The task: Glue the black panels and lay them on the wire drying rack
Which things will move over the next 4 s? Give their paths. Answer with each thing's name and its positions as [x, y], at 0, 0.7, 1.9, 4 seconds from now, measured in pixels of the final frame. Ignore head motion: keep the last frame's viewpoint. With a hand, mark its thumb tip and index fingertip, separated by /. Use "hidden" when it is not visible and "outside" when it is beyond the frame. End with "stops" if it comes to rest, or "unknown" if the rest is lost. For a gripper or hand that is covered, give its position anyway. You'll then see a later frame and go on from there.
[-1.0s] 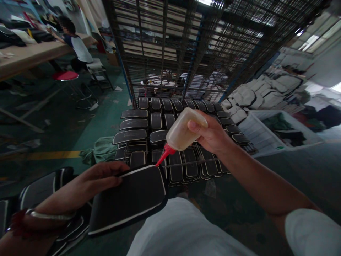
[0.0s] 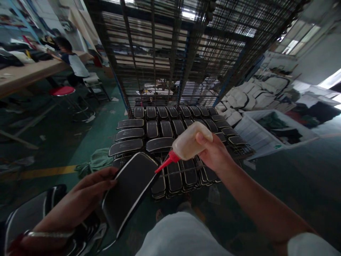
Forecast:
glue bottle with red nozzle: [190, 142] [186, 143] [176, 178] [192, 175]
black panel with white edging: [129, 191] [130, 189] [125, 182] [171, 161]
left hand: [121, 184]/[117, 173] [127, 179]/[124, 166] [118, 172]/[117, 167] [179, 170]/[179, 169]
right hand: [195, 134]/[191, 133] [191, 136]/[190, 134] [184, 176]/[179, 156] [197, 163]/[189, 163]

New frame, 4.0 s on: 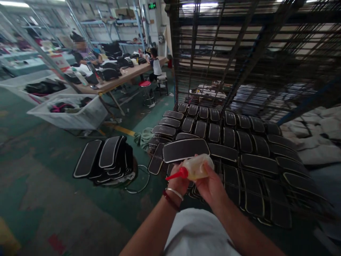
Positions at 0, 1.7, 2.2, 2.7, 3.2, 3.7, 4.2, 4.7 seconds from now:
glue bottle with red nozzle: [196, 168] [231, 141] [229, 143] [219, 151] [211, 160] [208, 168] [207, 143] [202, 152]
black panel with white edging: [185, 150] [167, 173] [167, 171] [168, 170] [167, 168] [163, 164] [170, 165] [171, 170]
left hand: [189, 161]/[189, 160] [162, 165]/[167, 147] [167, 164]/[172, 147] [174, 159]/[175, 152] [173, 157]/[174, 150] [165, 155]/[165, 149] [169, 159]/[169, 151] [168, 163]/[170, 154]
right hand: [204, 160]/[199, 158] [241, 135]/[234, 128] [237, 137]/[233, 136] [226, 145]/[222, 142] [218, 157]/[215, 146] [215, 168]/[212, 153] [214, 137]/[211, 137] [204, 148]/[205, 140]

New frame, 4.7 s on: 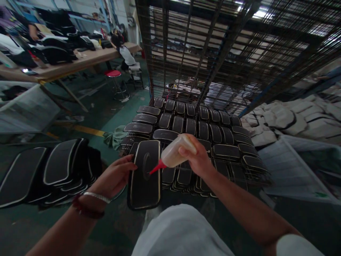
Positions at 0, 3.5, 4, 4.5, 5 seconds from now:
glue bottle with red nozzle: [177, 151] [194, 162] [190, 166] [184, 158] [190, 158]
black panel with white edging: [146, 174] [134, 140] stops
left hand: [141, 169]/[143, 157] [105, 143]/[104, 145] unknown
right hand: [178, 147]/[179, 138] [195, 157]/[197, 158] [190, 162]/[195, 163] [186, 154]/[190, 154] [192, 156]/[193, 152]

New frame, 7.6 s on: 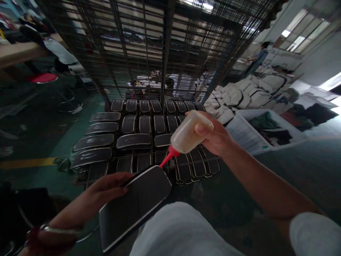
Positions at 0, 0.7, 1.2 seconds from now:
glue bottle with red nozzle: [189, 133] [183, 139] [184, 135]
black panel with white edging: [135, 204] [130, 201] [126, 213]
left hand: [132, 187]/[135, 178] [133, 185]/[138, 175] [122, 189]/[126, 178]
right hand: [194, 127]/[187, 119] [178, 144]/[176, 119] [187, 129]/[182, 121]

